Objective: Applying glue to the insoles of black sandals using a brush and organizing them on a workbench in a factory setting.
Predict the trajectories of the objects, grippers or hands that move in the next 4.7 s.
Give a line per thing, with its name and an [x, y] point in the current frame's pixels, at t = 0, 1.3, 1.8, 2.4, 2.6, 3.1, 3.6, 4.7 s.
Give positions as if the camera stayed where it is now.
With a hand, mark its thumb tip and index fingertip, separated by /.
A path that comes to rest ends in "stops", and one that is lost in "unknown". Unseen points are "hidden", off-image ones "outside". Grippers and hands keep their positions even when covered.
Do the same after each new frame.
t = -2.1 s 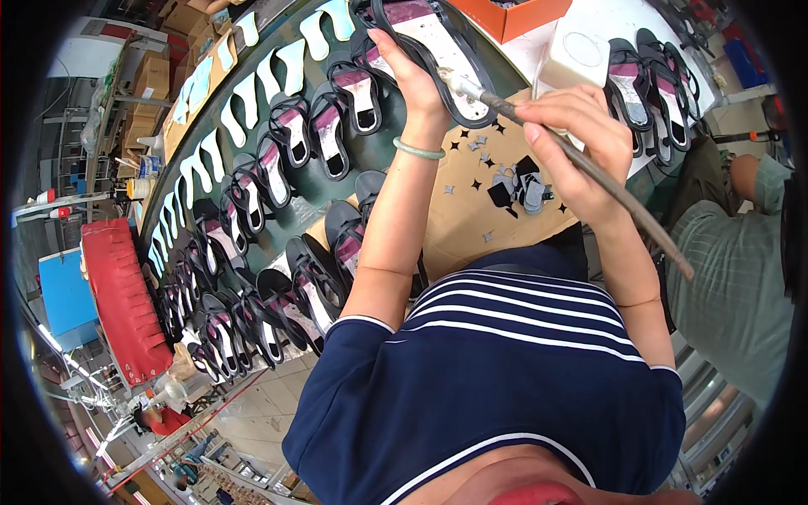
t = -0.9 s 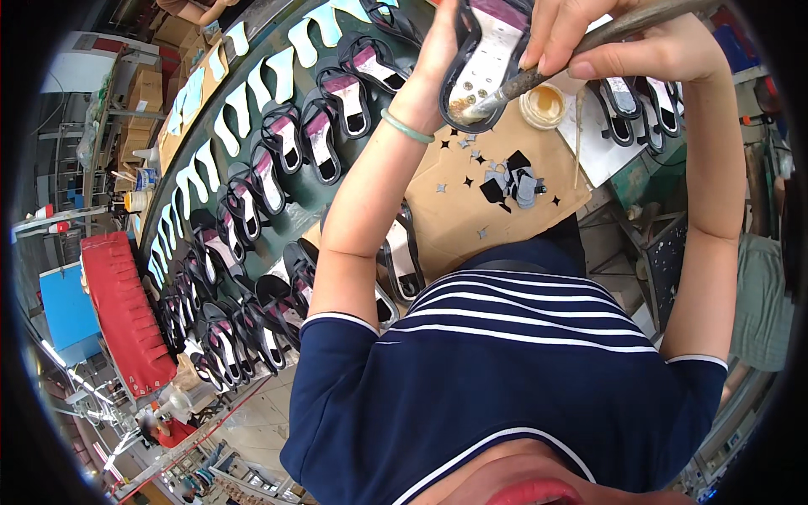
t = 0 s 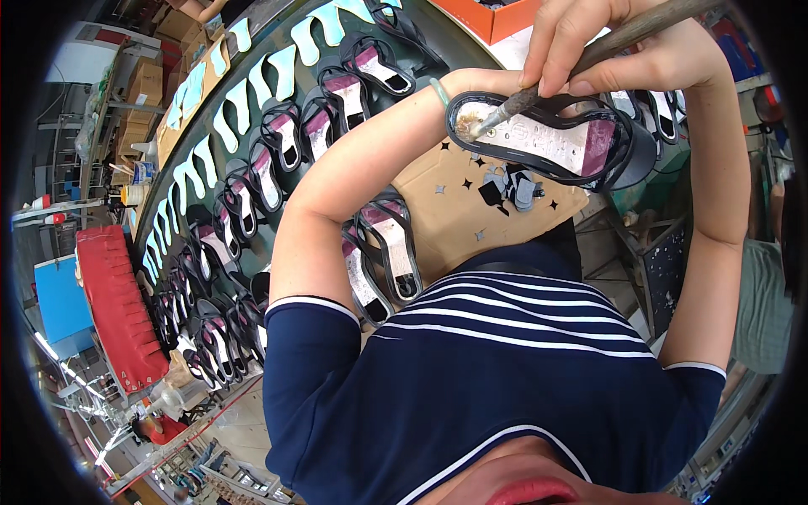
long-handled glue brush: [596, 53] [683, 99] [636, 101] [638, 127] [596, 111] [605, 119] [577, 144] [568, 125]
black strappy sandal: [549, 139] [399, 66] [385, 64] [424, 60] [472, 90] [475, 78] [474, 75] [500, 104]
left hand: [549, 74]/[581, 94] [376, 23]/[412, 50] [341, 37]/[394, 37] [384, 26]/[437, 34] [454, 40]/[488, 68] [444, 25]/[489, 38] [441, 24]/[489, 32] [504, 43]/[526, 77]
right hand: [578, 101]/[545, 89] [653, 104]/[640, 98] [603, 106]/[594, 101] [657, 131]/[638, 119] [616, 125]/[597, 105] [576, 108]/[566, 94] [554, 140]/[544, 125] [533, 136]/[518, 133]

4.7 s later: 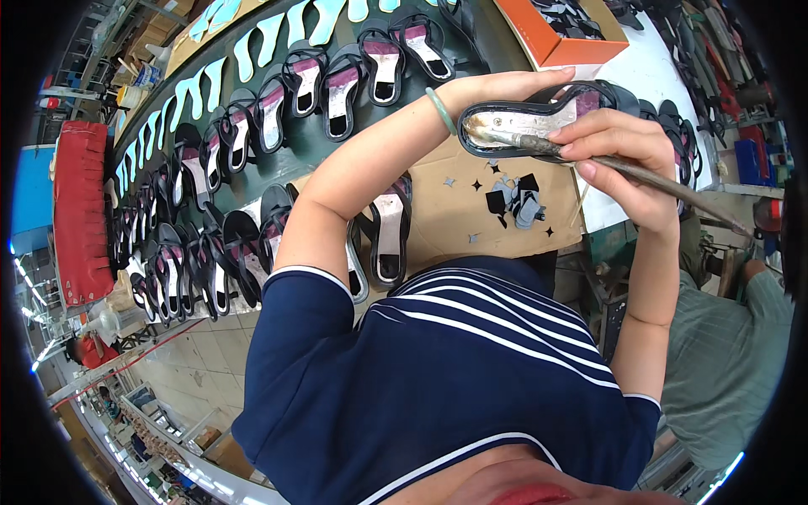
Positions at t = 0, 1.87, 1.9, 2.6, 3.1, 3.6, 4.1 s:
long-handled glue brush: [619, 165] [630, 128] [630, 129] [691, 123] [637, 148] [639, 157] [653, 170]
black strappy sandal: [545, 122] [538, 176] [539, 176] [506, 135] [496, 133] [496, 140] [502, 146]
left hand: [574, 72]/[576, 108] [572, 144]/[574, 161] [572, 144]/[573, 162] [529, 91]/[531, 128] [524, 81]/[522, 115] [542, 89]/[535, 127] [555, 94]/[535, 134]
right hand: [583, 163]/[573, 155] [608, 156]/[590, 150] [611, 160]/[593, 153] [736, 166]/[714, 134] [611, 159]/[598, 148] [612, 171]/[602, 164] [620, 181]/[610, 176]

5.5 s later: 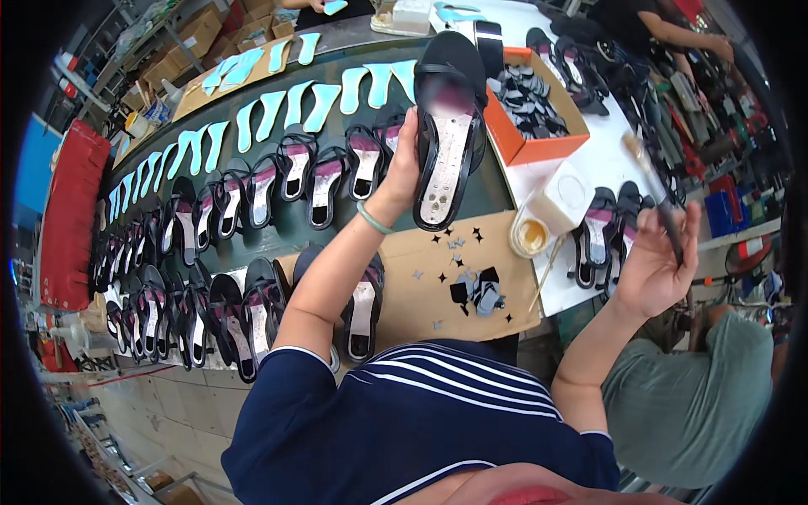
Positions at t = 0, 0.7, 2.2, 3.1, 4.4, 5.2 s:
long-handled glue brush: [659, 196] [569, 172] [571, 168] [571, 170] [524, 236] [511, 225]
black strappy sandal: [447, 130] [516, 166] [538, 173] [538, 179] [373, 169] [477, 217]
small black heel pad: hidden hidden hidden [499, 275] [502, 267] [461, 268]
left hand: [411, 108]/[455, 106] [440, 151]/[478, 136] [495, 162]/[513, 134] [497, 172]/[514, 145] [312, 132]/[355, 120] [446, 166]/[490, 189]
right hand: [695, 248]/[689, 205] [526, 169]/[517, 161] [535, 193]/[524, 172] [530, 191]/[530, 187] [512, 260]/[514, 256] [469, 263]/[472, 257]

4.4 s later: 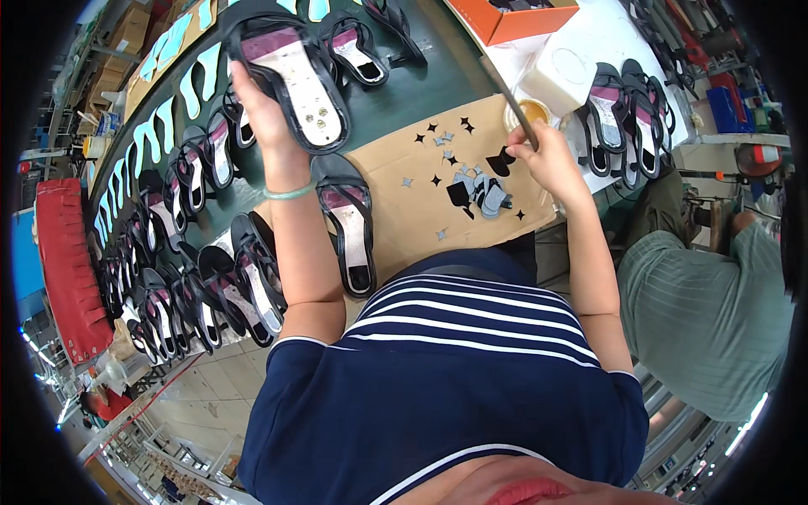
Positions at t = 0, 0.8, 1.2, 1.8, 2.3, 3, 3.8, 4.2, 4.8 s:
long-handled glue brush: [521, 121] [502, 108] [480, 122] [491, 118] [489, 110] [667, 184] [677, 232] [671, 216] [671, 214]
black strappy sandal: [290, 76] [447, 91] [446, 91] [458, 86] [466, 90] [399, 72] [452, 50] [458, 56] [458, 56]
black strappy sandal with grey insole: [394, 28] [394, 28] [394, 28] [394, 28] [394, 28] [394, 28] [394, 28] [381, 7] [404, 21]
small black heel pad: [501, 160] [446, 171] [448, 169] [459, 159] [463, 162] [414, 124] [470, 79] [483, 78] [483, 78]
left hand: [235, 66]/[282, 35] [404, 52]/[467, 70] [401, 59]/[463, 79] [408, 57]/[467, 74] [422, 62]/[472, 81] [353, 60]/[408, 56] [424, 42]/[446, 48] [416, 43]/[391, 39] [387, 34]/[406, 46]
right hand: [512, 151]/[514, 146] [458, 162]/[461, 154] [460, 156]/[466, 147] [469, 158]/[467, 140] [468, 154]/[474, 147] [640, 152]/[635, 140] [680, 199]/[679, 176] [673, 188]/[669, 166] [672, 182]/[665, 162]

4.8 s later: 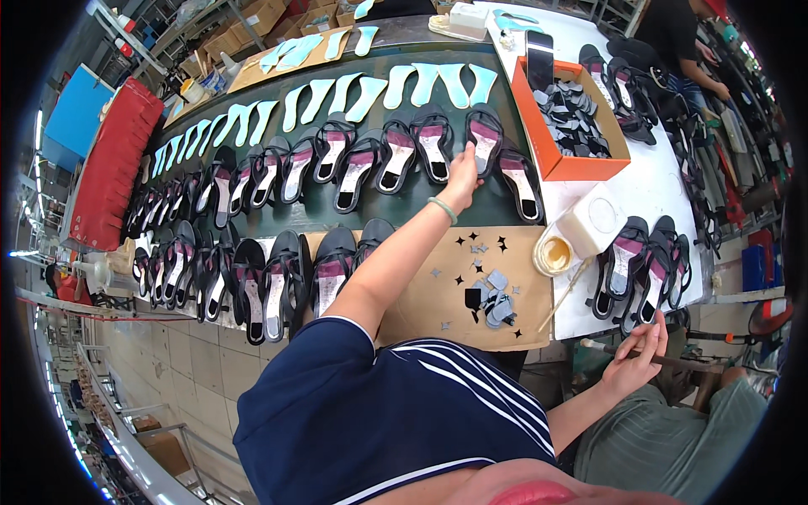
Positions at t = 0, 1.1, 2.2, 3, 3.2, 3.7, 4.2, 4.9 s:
long-handled glue brush: [650, 359] [647, 357] [662, 407] [710, 338] [740, 292] [695, 246] [715, 244] [640, 195]
black strappy sandal: hidden hidden [716, 230] [716, 230] [716, 230] [700, 218] [728, 223] [638, 172]
black strappy sandal: hidden hidden hidden hidden hidden hidden [714, 212] [630, 160]
left hand: [468, 142]/[480, 158] [426, 147]/[441, 160] [500, 178]/[507, 186] [514, 244]/[525, 219] [512, 257]/[522, 232] [500, 238]/[504, 218] [500, 235]/[507, 215] [491, 244]/[503, 218]
right hand: [659, 329]/[659, 311] [658, 327]/[655, 309] [677, 379]/[675, 357] [701, 320]/[693, 312] [739, 273]/[732, 266] [709, 237]/[702, 237] [722, 235]/[724, 236] [659, 189]/[650, 184]

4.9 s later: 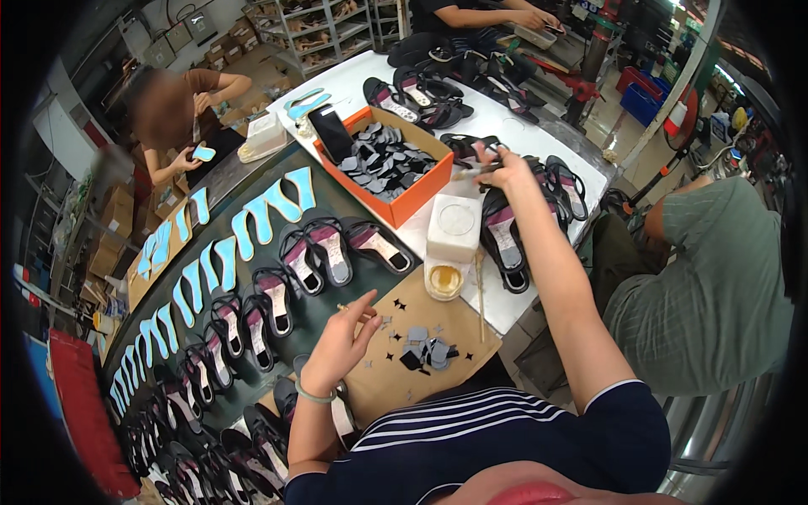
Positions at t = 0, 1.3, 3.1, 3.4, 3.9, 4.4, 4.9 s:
long-handled glue brush: [486, 167] [512, 235] [452, 271] [438, 279] [412, 282] [416, 280] [413, 286]
black strappy sandal: [472, 149] [343, 253] [376, 265] [372, 262] [370, 260] [368, 262] [364, 263]
black strappy sandal: [460, 146] [468, 166] stops
left hand: [380, 320]/[376, 293] [304, 265]/[337, 257] [321, 262]/[360, 243] [318, 261]/[360, 239] [314, 260]/[355, 238] [314, 261]/[356, 235] [315, 263]/[351, 239]
right hand: [498, 147]/[488, 150] [503, 211]/[479, 235] [416, 266]/[406, 256] [407, 273]/[395, 263] [387, 271]/[375, 260] [394, 268]/[385, 258] [392, 270]/[385, 258]

